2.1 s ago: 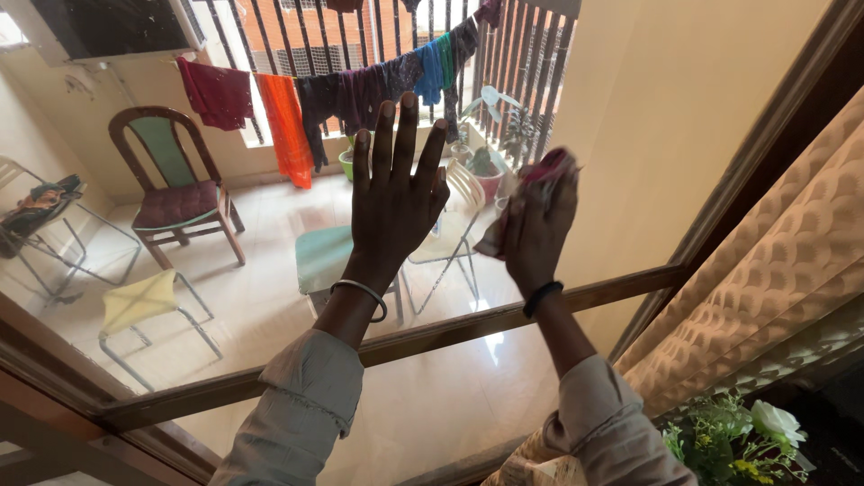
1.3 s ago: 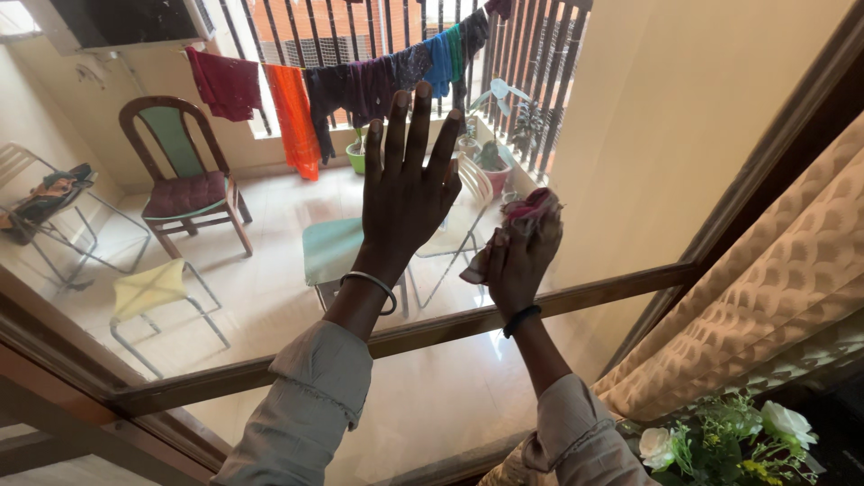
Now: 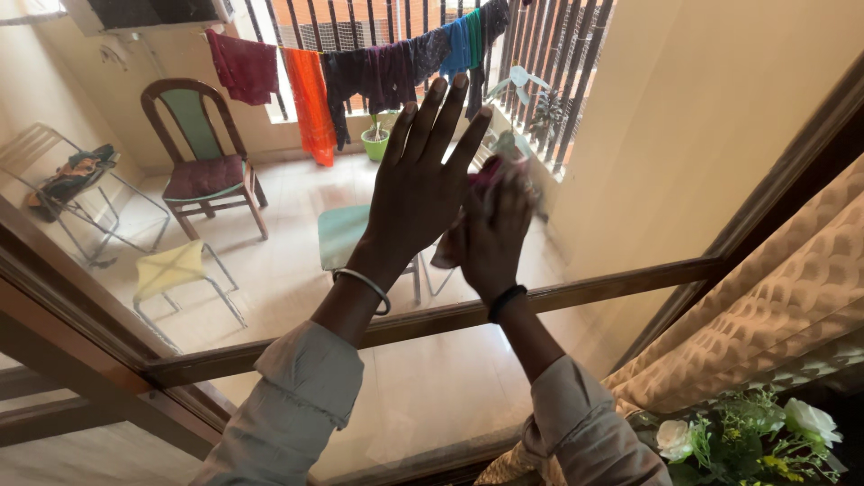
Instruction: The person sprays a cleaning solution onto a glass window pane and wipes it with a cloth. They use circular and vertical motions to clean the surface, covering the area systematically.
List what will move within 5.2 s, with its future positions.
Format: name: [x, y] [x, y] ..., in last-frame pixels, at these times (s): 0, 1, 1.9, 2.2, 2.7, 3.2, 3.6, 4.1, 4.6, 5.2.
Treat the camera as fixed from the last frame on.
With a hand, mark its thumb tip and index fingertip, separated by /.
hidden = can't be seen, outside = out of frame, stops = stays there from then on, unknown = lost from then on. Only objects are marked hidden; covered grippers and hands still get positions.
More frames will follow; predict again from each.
maroon patterned cleaning cloth: [489, 192] [440, 207] [476, 121] [425, 135] [493, 95] [460, 128] [465, 68] [433, 118] [374, 153] [349, 131]
left hand: [473, 165]/[485, 103] [397, 202]/[403, 156] [388, 208]/[393, 159] [384, 207]/[387, 159] [374, 187]/[371, 136] [359, 189]/[351, 136] [354, 187]/[342, 136] [343, 182]/[328, 129] [320, 181]/[301, 125] [301, 163]/[285, 103]
right hand: [459, 219]/[469, 188] [426, 229]/[428, 207] [457, 147]/[462, 120] [416, 166]/[413, 130] [466, 112]/[481, 76] [446, 146]/[462, 104] [446, 93]/[456, 50] [420, 143]/[422, 105] [375, 182]/[362, 147] [353, 162]/[335, 125]

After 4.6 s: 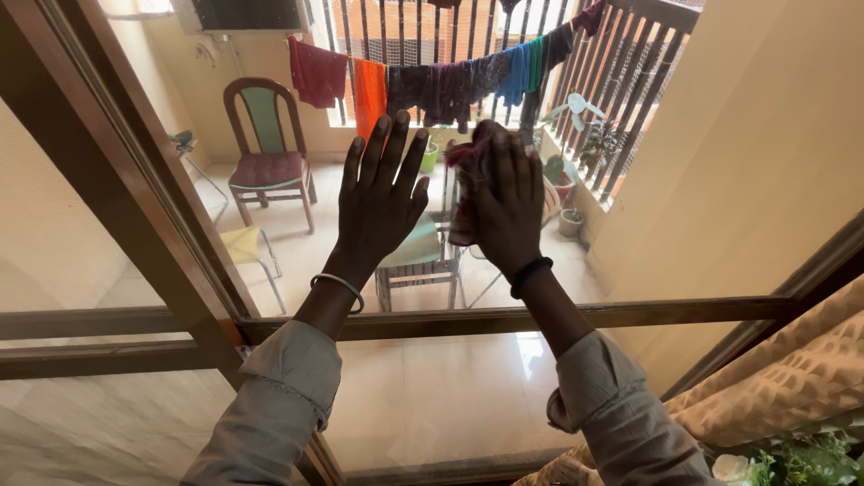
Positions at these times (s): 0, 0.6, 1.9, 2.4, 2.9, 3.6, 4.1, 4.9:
maroon patterned cleaning cloth: [473, 162] [455, 141] [441, 80] [539, 57] [508, 85] [476, 82] [421, 84] [416, 79]
left hand: [424, 181]/[421, 131] [413, 163]/[414, 111] [417, 162]/[406, 109] [414, 161]/[403, 105] [416, 161]/[405, 107] [417, 163]/[406, 110] [407, 162]/[404, 113] [379, 164]/[384, 112]
right hand: [467, 188]/[465, 155] [452, 168]/[445, 134] [439, 117]/[430, 76] [531, 71]/[547, 25] [495, 106]/[504, 66] [468, 104]/[464, 62] [424, 128]/[416, 77] [425, 110]/[412, 63]

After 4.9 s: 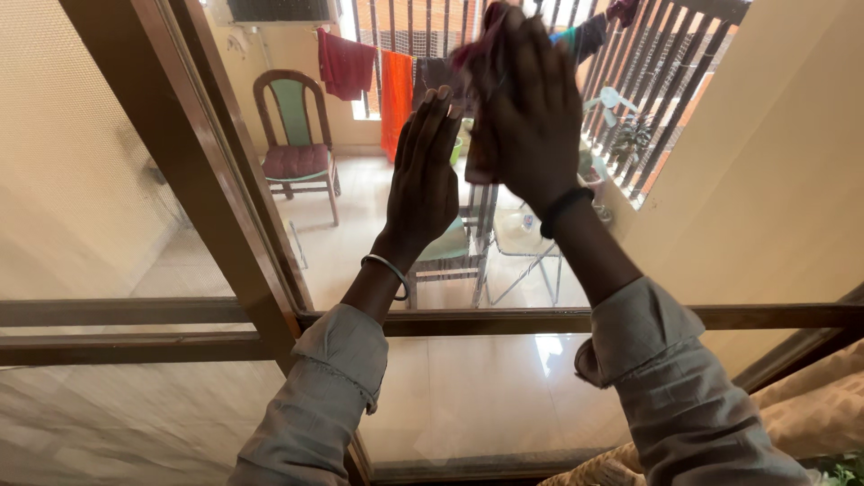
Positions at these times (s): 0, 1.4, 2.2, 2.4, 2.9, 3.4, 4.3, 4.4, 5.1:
maroon patterned cleaning cloth: [483, 74] [497, 92] [483, 99] [481, 91] [469, 91] [452, 88] [446, 19] [432, 22] [420, 27]
left hand: [439, 161]/[454, 108] [506, 171]/[490, 111] [518, 142]/[495, 89] [523, 140]/[500, 87] [506, 116]/[498, 66] [501, 133]/[488, 74] [493, 58]/outside [474, 55]/outside [466, 60]/outside
right hand: [489, 106]/[482, 58] [492, 137]/[502, 101] [526, 130]/[520, 96] [535, 131]/[529, 88] [523, 109]/[532, 55] [508, 116]/[533, 54] stops

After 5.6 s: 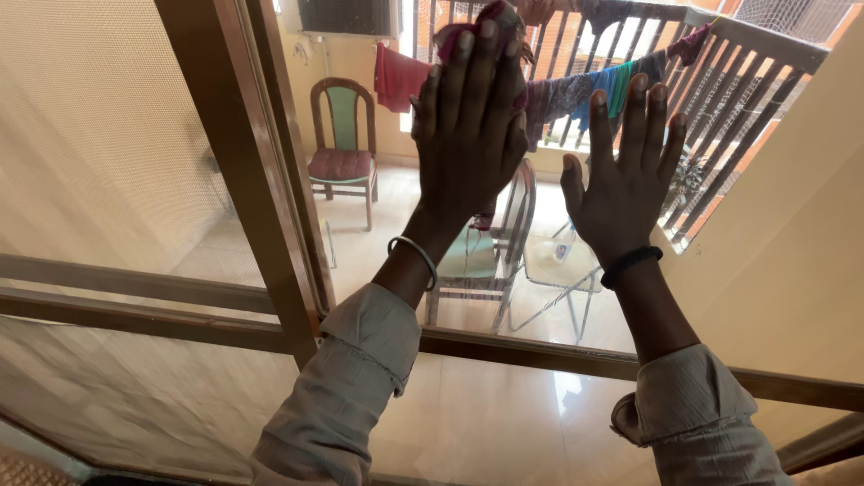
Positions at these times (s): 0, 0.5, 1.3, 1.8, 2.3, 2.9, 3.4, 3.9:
maroon patterned cleaning cloth: [482, 74] [467, 104] [444, 107] [414, 68] [381, 101] [349, 74] [380, 70] [384, 111]
left hand: [518, 111]/[508, 48] [507, 143]/[495, 86] [480, 153]/[468, 98] [456, 105]/[438, 42] [423, 130]/[396, 72] [391, 103]/[359, 42] [415, 108]/[395, 42] [421, 142]/[398, 88]
right hand: [569, 156]/[600, 93] [569, 156]/[599, 94] [575, 156]/[604, 94] [577, 156]/[603, 92] [576, 155]/[603, 91] [575, 154]/[606, 92] [577, 156]/[607, 94] [528, 167]/[545, 106]

